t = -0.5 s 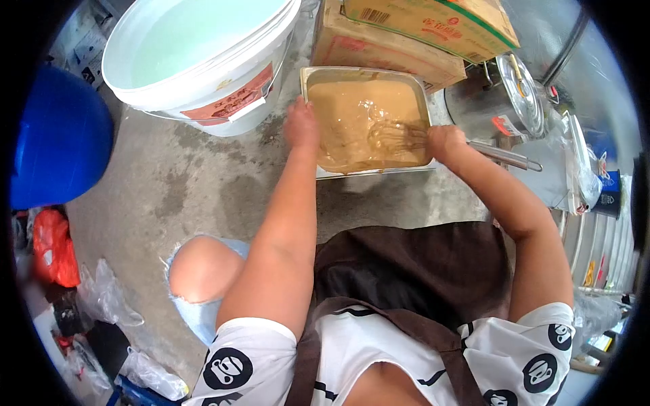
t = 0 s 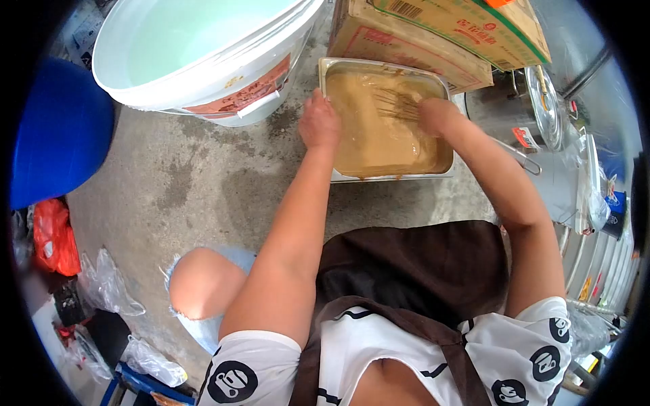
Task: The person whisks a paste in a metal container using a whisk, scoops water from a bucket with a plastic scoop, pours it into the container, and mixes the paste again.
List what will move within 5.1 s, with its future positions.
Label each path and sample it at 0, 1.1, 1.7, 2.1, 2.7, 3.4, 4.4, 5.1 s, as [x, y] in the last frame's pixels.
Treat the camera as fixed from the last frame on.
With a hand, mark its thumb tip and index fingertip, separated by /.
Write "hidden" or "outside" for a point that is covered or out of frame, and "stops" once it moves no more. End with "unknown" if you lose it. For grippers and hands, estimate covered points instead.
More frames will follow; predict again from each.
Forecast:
large metal wire whisk: [414, 110] [441, 155] [404, 119] [396, 153] [442, 129] [391, 137] [406, 114] [425, 158]
right hand: [425, 123]/[428, 120] [460, 158]/[459, 156] [410, 136]/[416, 133] [407, 167]/[410, 161] [453, 144]/[455, 139] [407, 149]/[405, 147] [419, 126]/[419, 125] [441, 165]/[439, 162]

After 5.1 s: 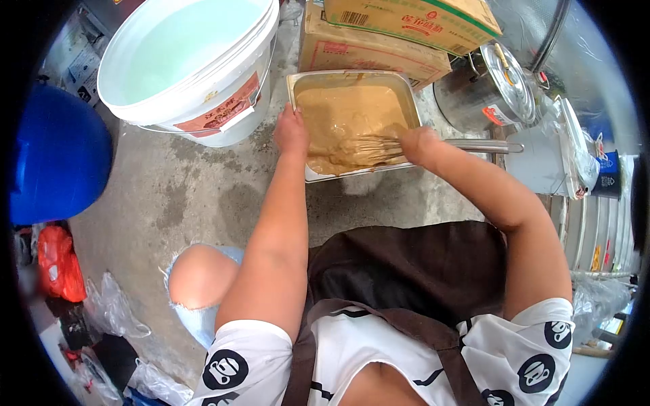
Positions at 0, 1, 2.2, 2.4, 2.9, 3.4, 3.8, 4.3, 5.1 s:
large metal wire whisk: [394, 148] [355, 122] [382, 112] [366, 115] [395, 124] [411, 149] [416, 146] stops
right hand: [410, 151]/[409, 149] [370, 129]/[368, 128] [394, 122]/[393, 121] [377, 125]/[378, 123] [416, 141]/[423, 130] [432, 174]/[438, 166] [438, 174]/[444, 167] stops

